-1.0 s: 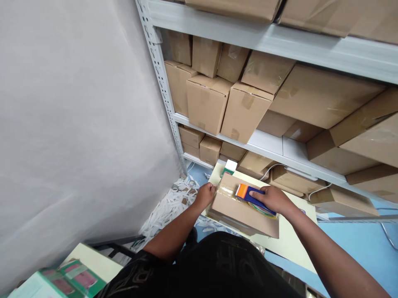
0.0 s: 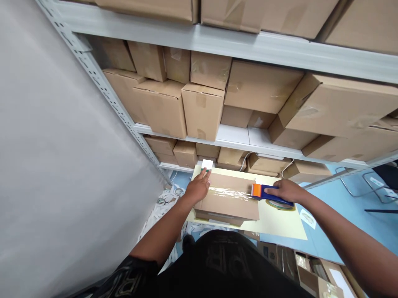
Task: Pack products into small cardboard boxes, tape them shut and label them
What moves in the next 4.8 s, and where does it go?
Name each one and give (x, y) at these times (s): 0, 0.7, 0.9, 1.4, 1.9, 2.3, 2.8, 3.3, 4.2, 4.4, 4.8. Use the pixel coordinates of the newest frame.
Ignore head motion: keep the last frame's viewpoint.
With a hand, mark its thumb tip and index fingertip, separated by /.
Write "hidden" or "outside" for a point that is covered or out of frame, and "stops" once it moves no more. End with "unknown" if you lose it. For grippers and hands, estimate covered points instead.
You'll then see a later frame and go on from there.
small cardboard box with white labels: (227, 199) (231, 196) (231, 196) (233, 197) (245, 211) (235, 217) (233, 219) (235, 222) (245, 226) (245, 231) outside
blue and orange tape dispenser: (271, 195) (266, 210) (265, 214) (263, 210) stops
left hand: (209, 182)/(210, 172) (210, 180)/(211, 171) (210, 180)/(209, 170) (209, 183)/(207, 178) (213, 222)/(205, 203) (211, 227)/(206, 216) (212, 209)/(209, 203) (199, 218)/(203, 211) unknown

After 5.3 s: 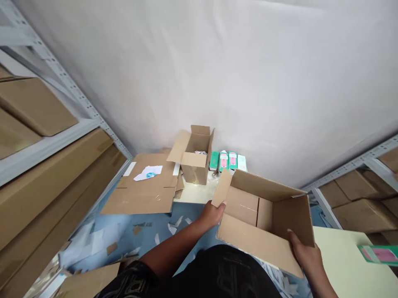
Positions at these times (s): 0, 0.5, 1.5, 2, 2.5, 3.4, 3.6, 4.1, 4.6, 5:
small cardboard box with white labels: (264, 219) (237, 198) (225, 199) (224, 200) (220, 196) (231, 209) (263, 223) (365, 281) (375, 274) (385, 269)
green and pink product carton: (379, 254) (379, 254) (379, 254) (379, 254) (379, 254) (379, 254) (379, 254) (379, 254) (379, 254) (382, 246)
bunch of crumpled paper: hidden hidden hidden hidden (198, 137) (336, 275) stops
left hand: (226, 203)/(227, 199) (200, 193)/(198, 180) (200, 165)/(204, 159) unknown
right hand: (290, 231)/(294, 233) (258, 200)/(257, 200) (246, 194)/(248, 198) (244, 194)/(246, 197) (240, 193)/(241, 193) (260, 215)/(263, 212) (291, 247)/(294, 246) outside outside outside

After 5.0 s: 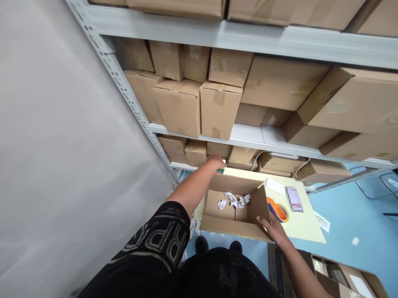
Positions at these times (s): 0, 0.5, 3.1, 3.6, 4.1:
small cardboard box with white labels: (236, 205) (235, 199) (243, 210) outside hidden
left hand: (227, 168)/(220, 157) (225, 165)/(218, 157) (222, 235)/(219, 232) outside unknown
right hand: (258, 216)/(258, 208) (265, 213)/(265, 203) (279, 216)/(267, 204) (247, 269)/(242, 262) outside

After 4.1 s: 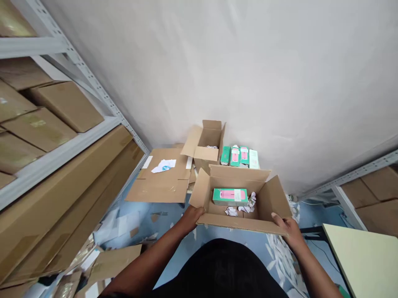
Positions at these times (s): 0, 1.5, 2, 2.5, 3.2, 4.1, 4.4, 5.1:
small cardboard box with white labels: (239, 199) (208, 180) (209, 183) (209, 179) (213, 185) (366, 273) outside outside
bunch of crumpled paper: hidden hidden hidden (213, 138) (393, 272) stops
right hand: (271, 215)/(273, 226) (227, 189)/(228, 193) (228, 190)/(229, 195) (229, 185)/(230, 189) (236, 197)/(237, 201) outside outside unknown

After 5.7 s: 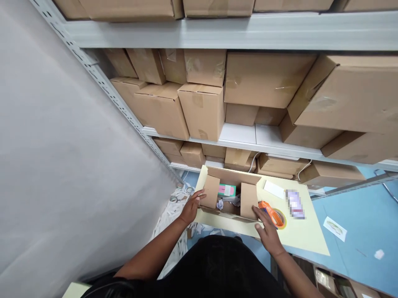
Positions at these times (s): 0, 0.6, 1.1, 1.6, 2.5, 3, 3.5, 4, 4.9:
small cardboard box with white labels: (229, 195) (228, 198) (229, 198) (229, 199) (227, 203) (227, 203) (227, 203) (229, 200) (229, 196)
blue and orange tape dispenser: (272, 215) (272, 215) (271, 214) (284, 206) (224, 186) (231, 190) (230, 191) (232, 192) (273, 209)
left hand: (199, 197)/(206, 195) (205, 174)/(208, 175) (214, 194)/(217, 194) (213, 194)/(217, 193) (209, 179)/(210, 184) (193, 181)/(195, 184) (200, 179)/(202, 180) (210, 179)/(208, 173) (210, 178)/(208, 172)
right hand: (255, 222)/(252, 210) (249, 206)/(256, 200) (266, 219)/(270, 220) (286, 210)/(280, 209) (222, 184)/(231, 190) (227, 187)/(236, 193) (226, 187)/(234, 192) (229, 188)/(237, 192) (265, 199)/(273, 206)

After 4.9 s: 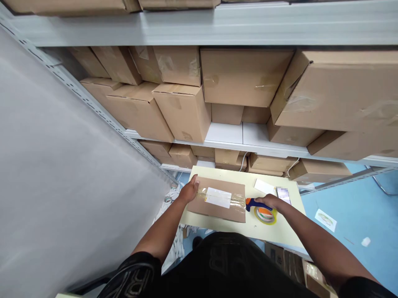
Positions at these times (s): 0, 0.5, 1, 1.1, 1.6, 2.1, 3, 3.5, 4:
blue and orange tape dispenser: (262, 209) (257, 203) (258, 206) (258, 206) (259, 204) (260, 205) (261, 237) (246, 248) hidden
left hand: (198, 182)/(197, 175) (196, 181)/(195, 175) (189, 207)/(193, 196) (192, 209)/(195, 196) (199, 183)/(200, 187) (214, 199)/(217, 196) (258, 212)/(252, 216) (250, 210)/(253, 205) (211, 184)/(205, 176)
right hand: (253, 200)/(261, 207) (257, 208)/(260, 211) (241, 224)/(244, 205) (240, 215)/(244, 202) (253, 200)/(251, 200) (261, 212)/(260, 212) (269, 240)/(269, 253) (252, 238)/(245, 243) unknown

